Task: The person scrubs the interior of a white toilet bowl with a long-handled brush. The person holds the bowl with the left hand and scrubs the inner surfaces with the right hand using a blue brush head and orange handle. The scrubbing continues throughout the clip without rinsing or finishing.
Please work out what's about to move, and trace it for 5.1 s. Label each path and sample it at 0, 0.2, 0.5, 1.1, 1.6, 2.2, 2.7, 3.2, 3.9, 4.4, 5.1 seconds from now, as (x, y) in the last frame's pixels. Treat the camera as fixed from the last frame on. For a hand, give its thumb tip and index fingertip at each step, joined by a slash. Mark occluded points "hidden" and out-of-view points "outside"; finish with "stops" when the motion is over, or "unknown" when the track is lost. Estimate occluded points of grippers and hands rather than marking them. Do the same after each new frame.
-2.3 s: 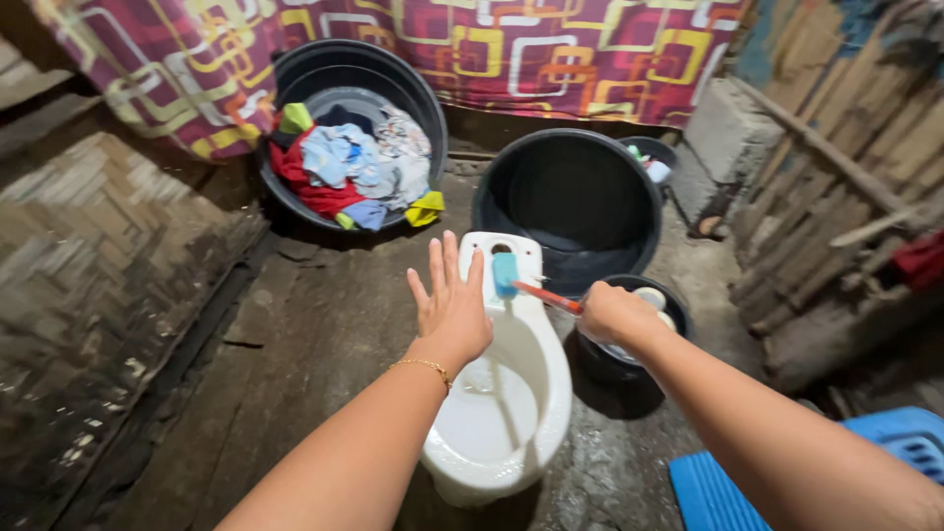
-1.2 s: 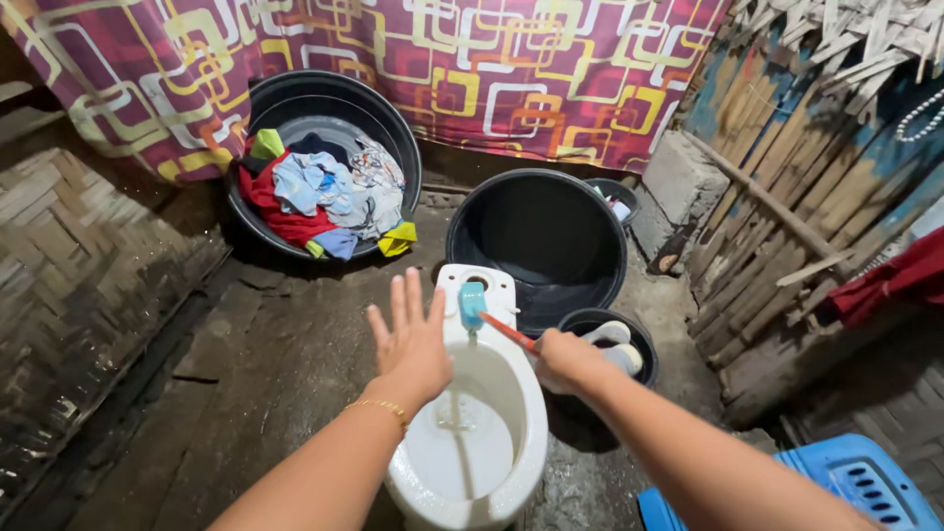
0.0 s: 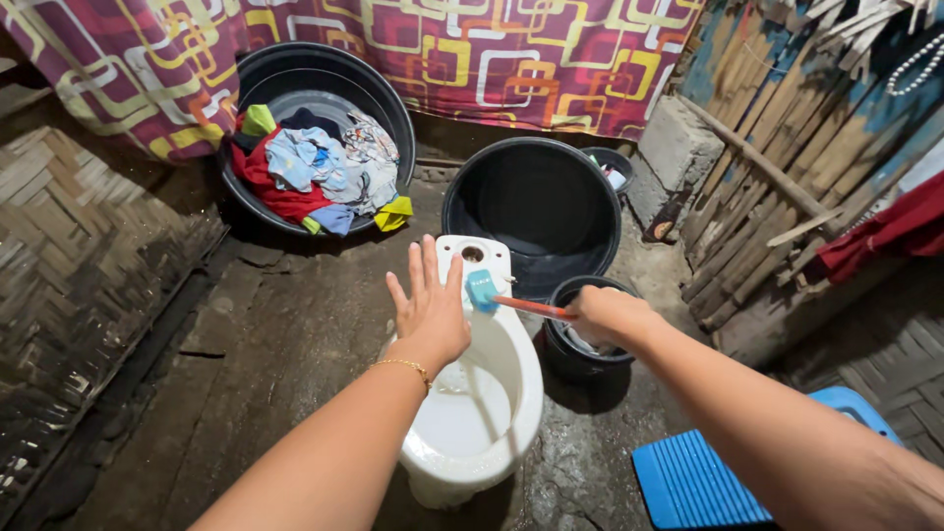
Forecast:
toilet brush with blue head and orange handle: (519, 304) (529, 318) (548, 314) (545, 323) (523, 320) (461, 311) (490, 330) (535, 325) (556, 307) (517, 283) (485, 266)
left hand: (465, 325)/(455, 254) (472, 324)/(460, 253) (498, 333)/(488, 261) (510, 344)/(499, 274) (457, 353)/(438, 280) (405, 359)/(387, 283) (434, 360)/(417, 286) (468, 364)/(452, 288) (516, 350)/(501, 276) (471, 320)/(460, 250) (429, 310)/(419, 242)
right hand: (572, 326)/(562, 315) (598, 349)/(579, 336) (611, 350)/(591, 337) (611, 361)/(587, 348) (562, 346)/(557, 339) (497, 333)/(482, 326) (533, 360)/(515, 347) (587, 346)/(580, 334) (605, 320)/(592, 312) (557, 299)/(562, 297) (524, 285)/(521, 279)

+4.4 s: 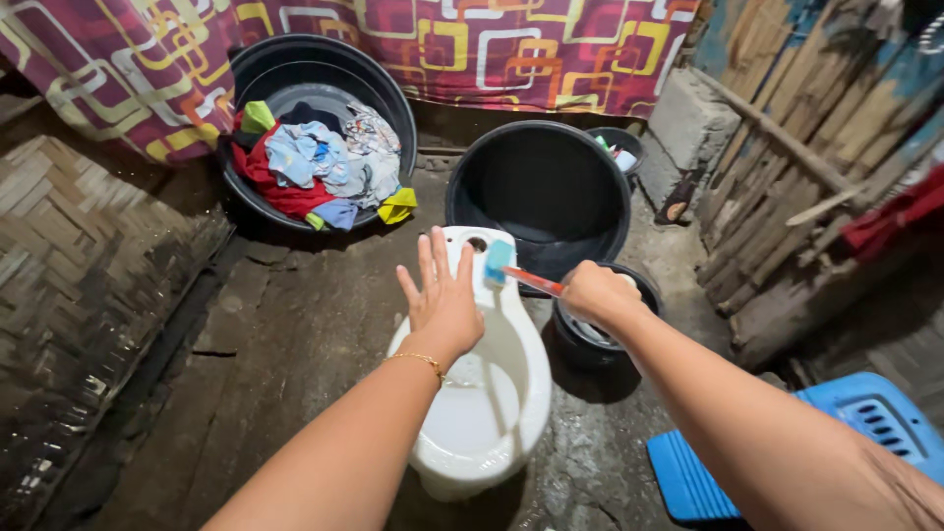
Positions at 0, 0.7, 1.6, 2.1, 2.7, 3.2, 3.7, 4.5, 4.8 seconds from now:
toilet brush with blue head and orange handle: (525, 277) (494, 260) (508, 248) (516, 245) (484, 251) (488, 251) (520, 266) (509, 270) (503, 250)
left hand: (477, 317)/(464, 245) (435, 306)/(423, 237) (420, 301)/(406, 234) (415, 299)/(403, 230) (412, 298)/(396, 229) (416, 295)/(399, 226) (470, 292)/(462, 223) (469, 290)/(464, 221) (435, 292)/(421, 223)
right hand: (567, 293)/(573, 291) (534, 279)/(532, 272) (543, 268)/(543, 260) (552, 271)/(553, 265) (522, 279)/(525, 266) (521, 280)/(518, 271) (566, 294)/(558, 283) (545, 292)/(548, 286) (538, 276)/(544, 270)

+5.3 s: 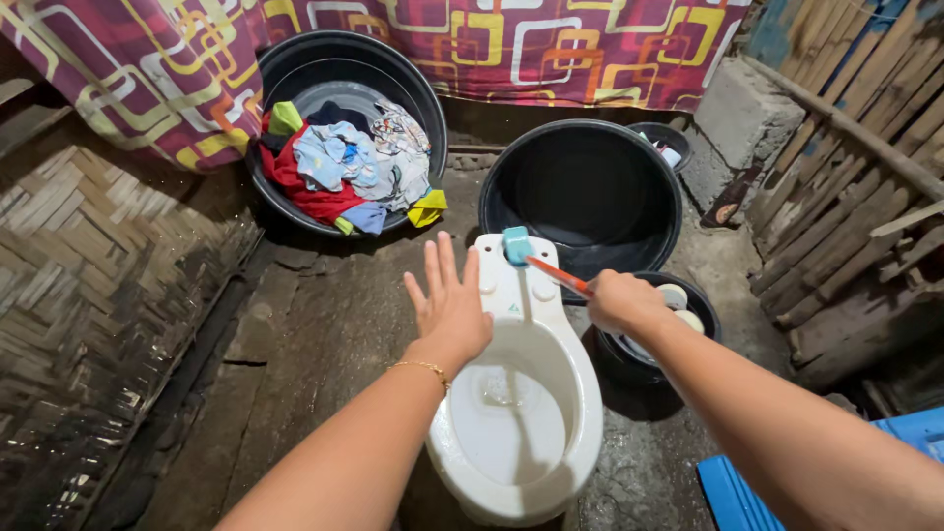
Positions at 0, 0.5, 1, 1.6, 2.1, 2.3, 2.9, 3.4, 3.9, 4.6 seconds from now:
toilet brush with blue head and orange handle: (549, 268) (586, 263) (591, 263) (557, 259) (566, 263) (548, 266) (556, 301) (562, 303) (583, 317) (590, 335)
left hand: (489, 320)/(471, 248) (516, 323)/(501, 247) (517, 320)/(504, 246) (497, 315)/(482, 241) (494, 317)/(475, 241) (492, 322)/(474, 247) (525, 325)/(508, 248) (519, 338)/(498, 261) (545, 355)/(521, 279) (554, 395)/(517, 314)
right hand: (598, 303)/(586, 288) (634, 306)/(621, 295) (630, 298)/(623, 291) (589, 295)/(585, 285) (610, 300)/(604, 290) (582, 301)/(573, 291) (603, 329)/(589, 326) (604, 332)/(592, 332) (627, 347)/(637, 337) (637, 371)/(634, 360)

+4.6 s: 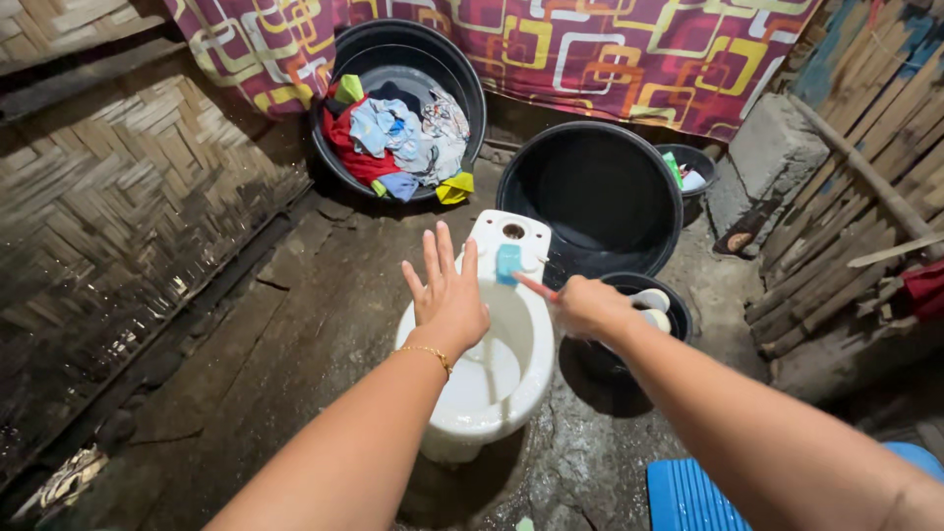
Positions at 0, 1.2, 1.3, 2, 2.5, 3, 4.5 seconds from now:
toilet brush with blue head and orange handle: (529, 282) (497, 268) (500, 265) (543, 274) (531, 268) (521, 264) (502, 303)
left hand: (484, 312)/(468, 242) (456, 313)/(439, 242) (459, 313)/(443, 243) (496, 314)/(481, 245) (485, 319)/(466, 247) (459, 304)/(441, 236) (383, 345)/(372, 269)
right hand: (559, 315)/(563, 312) (548, 292)/(546, 292) (549, 291)/(547, 292) (605, 304)/(598, 298) (557, 300)/(563, 299) (554, 289)/(549, 284) (529, 346)/(530, 341)

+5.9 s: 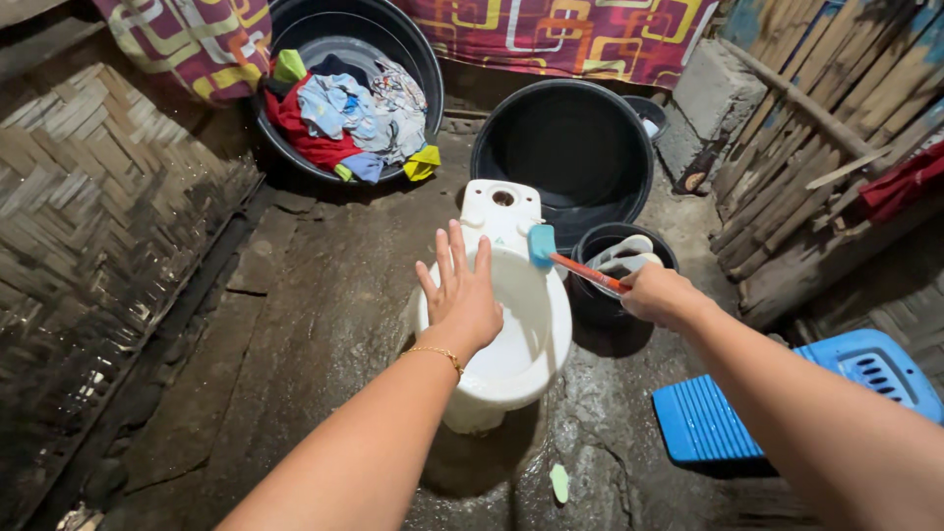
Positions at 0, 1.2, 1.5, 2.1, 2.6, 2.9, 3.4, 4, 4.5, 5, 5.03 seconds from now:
toilet brush with blue head and orange handle: (577, 267) (611, 253) (617, 273) (575, 251) (551, 260) (530, 272) (521, 287) (514, 331) (511, 366) (552, 392) (559, 396)
left hand: (497, 311)/(480, 239) (592, 302)/(566, 234) (594, 299)/(568, 232) (553, 312)/(525, 242) (525, 318)/(492, 249) (507, 327)/(472, 256) (479, 351)/(443, 277) (446, 376)/(409, 299) (443, 395)/(416, 313) (487, 414)/(460, 332) (491, 416)/(463, 332)
right hand: (629, 300)/(618, 286) (671, 280)/(650, 267) (693, 305)/(660, 289) (636, 290)/(611, 273) (600, 288)/(586, 286) (570, 294)/(570, 309) (551, 286)/(555, 294) (555, 312)/(565, 325) (565, 363)/(554, 361) (635, 408)/(611, 399) (641, 409)/(612, 399)

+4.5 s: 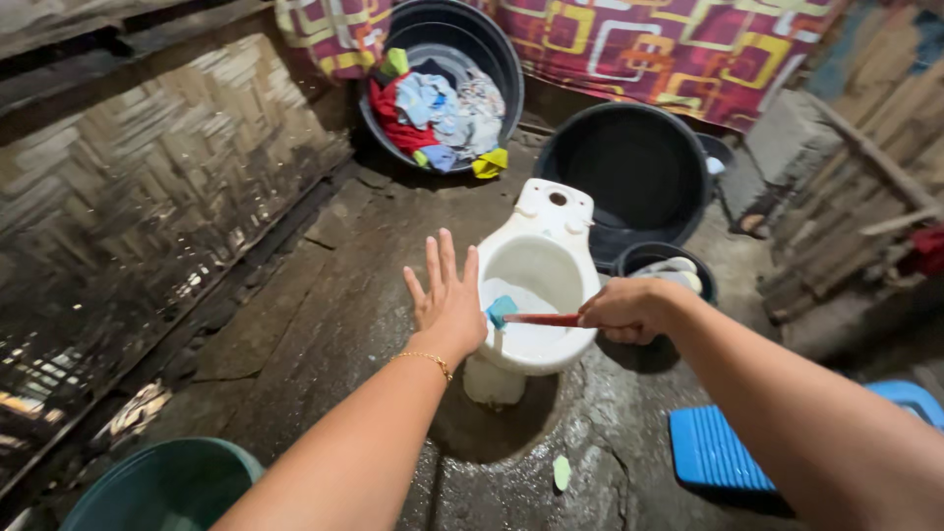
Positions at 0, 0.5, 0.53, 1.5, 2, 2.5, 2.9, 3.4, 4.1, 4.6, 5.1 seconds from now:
toilet brush with blue head and orange handle: (538, 319) (571, 343) (577, 346) (637, 356) (646, 355) (662, 350) (670, 319) (633, 278) (622, 252) (608, 227) (620, 239)
left hand: (478, 321)/(470, 248) (513, 340)/(504, 266) (516, 342)/(507, 267) (605, 363)/(603, 289) (617, 371)/(610, 295) (638, 365)/(632, 291) (625, 357)/(615, 282) (574, 304)/(574, 237) (554, 282)/(556, 217) (556, 277)/(552, 214) (589, 267)/(581, 205)
right hand: (587, 322)/(577, 323) (642, 365)/(622, 360) (648, 366)/(623, 359) (689, 372)/(665, 363) (720, 364)/(694, 350) (733, 359)/(703, 352) (721, 346)/(709, 338) (680, 310)/(667, 303) (664, 275)/(656, 267) (646, 262)/(640, 256) (668, 279)/(658, 273)

